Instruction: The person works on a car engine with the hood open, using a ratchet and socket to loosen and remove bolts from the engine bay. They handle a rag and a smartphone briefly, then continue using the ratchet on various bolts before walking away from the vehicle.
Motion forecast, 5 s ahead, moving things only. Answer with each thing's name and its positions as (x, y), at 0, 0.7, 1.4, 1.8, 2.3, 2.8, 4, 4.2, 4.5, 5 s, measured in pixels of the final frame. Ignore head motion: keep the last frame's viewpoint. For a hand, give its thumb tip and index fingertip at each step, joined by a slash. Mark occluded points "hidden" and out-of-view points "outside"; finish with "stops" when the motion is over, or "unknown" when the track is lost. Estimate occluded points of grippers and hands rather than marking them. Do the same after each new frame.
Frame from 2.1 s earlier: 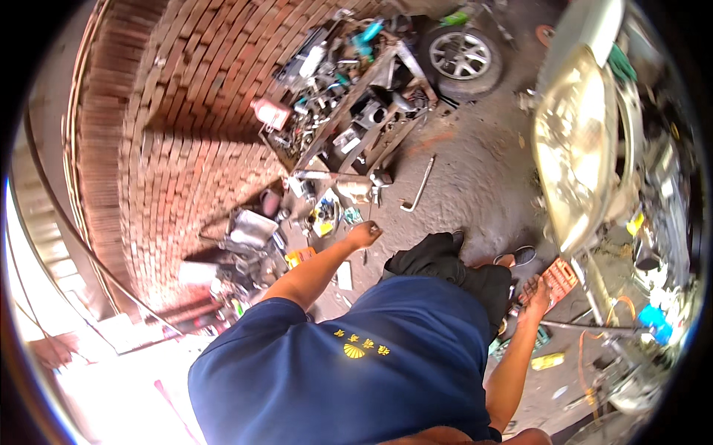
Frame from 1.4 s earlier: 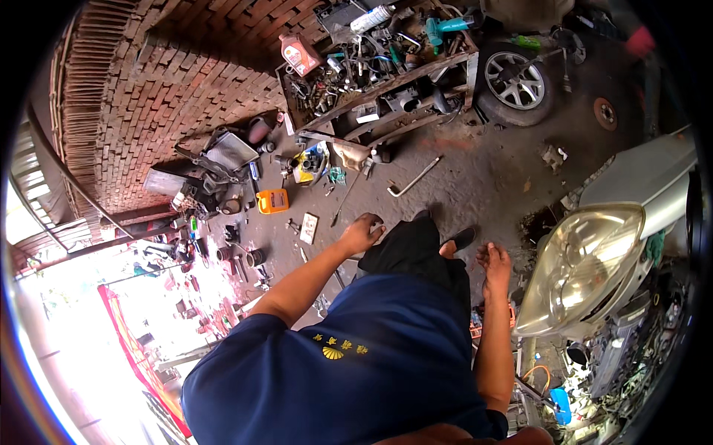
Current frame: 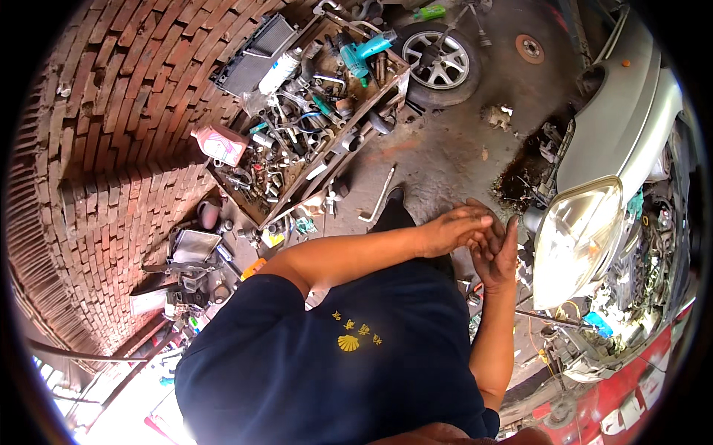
left hand: (484, 217)/(495, 231) (446, 187)/(477, 240) (524, 224)/(547, 242) (606, 197)/(603, 209) (608, 138)/(609, 150) (602, 127)/(606, 132) (654, 209)/(650, 212) stops
right hand: (516, 215)/(476, 204) (491, 227)/(460, 220) (498, 235)/(503, 227) (566, 199)/(564, 180) (562, 157)/(550, 143) (582, 145)/(571, 145) (598, 259)/(596, 262) (598, 261)/(595, 263) (596, 261)/(595, 263) (603, 265)/(600, 265)

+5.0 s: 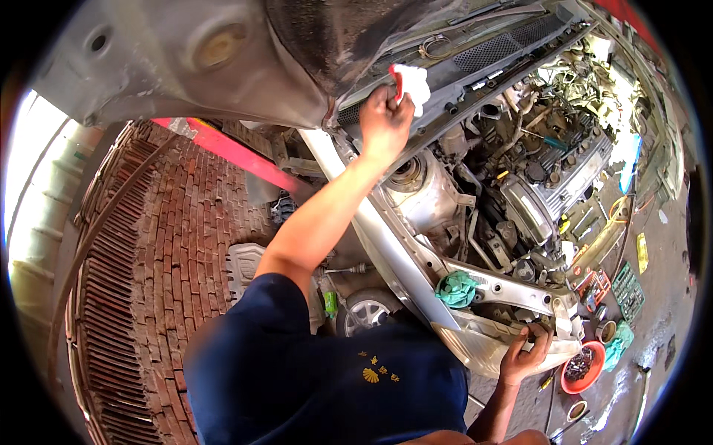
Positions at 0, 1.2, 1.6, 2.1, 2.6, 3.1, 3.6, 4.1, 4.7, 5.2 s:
crumpled white and red rag: (410, 86) (385, 71) (385, 71) (385, 71) (385, 71) (385, 71) (385, 71) (385, 71) hidden hidden
left hand: (412, 101)/(405, 108) (496, 114)/(494, 120) (485, 98)/(488, 115) (494, 116)/(493, 117) (473, 114)/(472, 118) (503, 112)/(503, 117) (577, 242)/(580, 238) (524, 388)/(533, 376) unknown
right hand: (529, 329)/(531, 327) (528, 329)/(529, 330) (523, 336)/(525, 336) (521, 338)/(523, 336) (514, 333)/(524, 332) (519, 363)/(538, 362) (450, 432)/(450, 435) outside outside outside

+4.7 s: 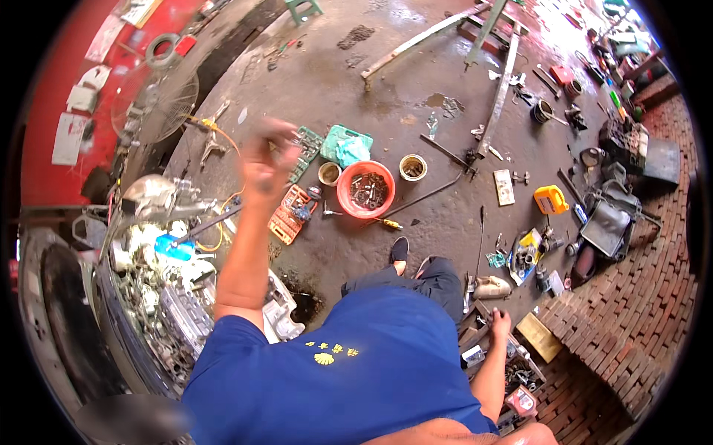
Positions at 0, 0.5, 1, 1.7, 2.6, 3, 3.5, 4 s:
right hand: (494, 308)/(494, 310) (506, 242)/(505, 244) (542, 180)/(540, 183) (527, 121)/(528, 127) outside/(466, 3) outside outside outside

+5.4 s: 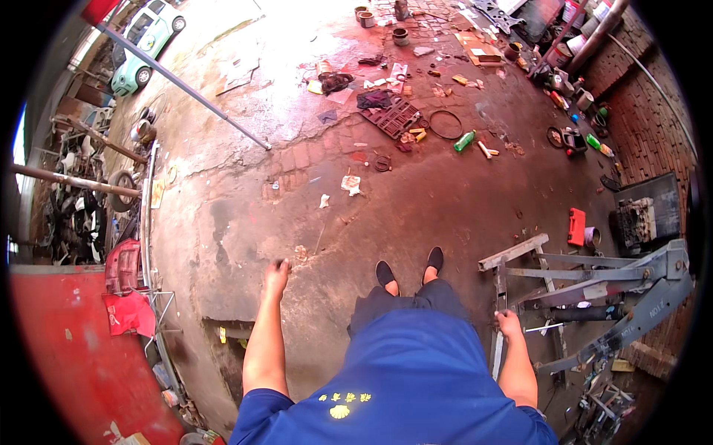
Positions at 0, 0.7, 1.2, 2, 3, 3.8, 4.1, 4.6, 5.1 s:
left hand: (288, 262)/(288, 266) (324, 296)/(318, 297) (335, 269)/(331, 270) (337, 259)/(331, 260) (345, 245)/(338, 245) (313, 321)/(313, 328) (369, 382)/(376, 384) (461, 366)/(467, 362) (471, 413)/(471, 409)
right hand: (496, 311)/(495, 315) (497, 284)/(496, 287) (495, 274)/(495, 276) (497, 294)/(495, 297) (492, 287)/(491, 289) (473, 242)/(474, 245) (431, 177)/(433, 178) (319, 276)/(322, 273) (331, 373)/(332, 370)

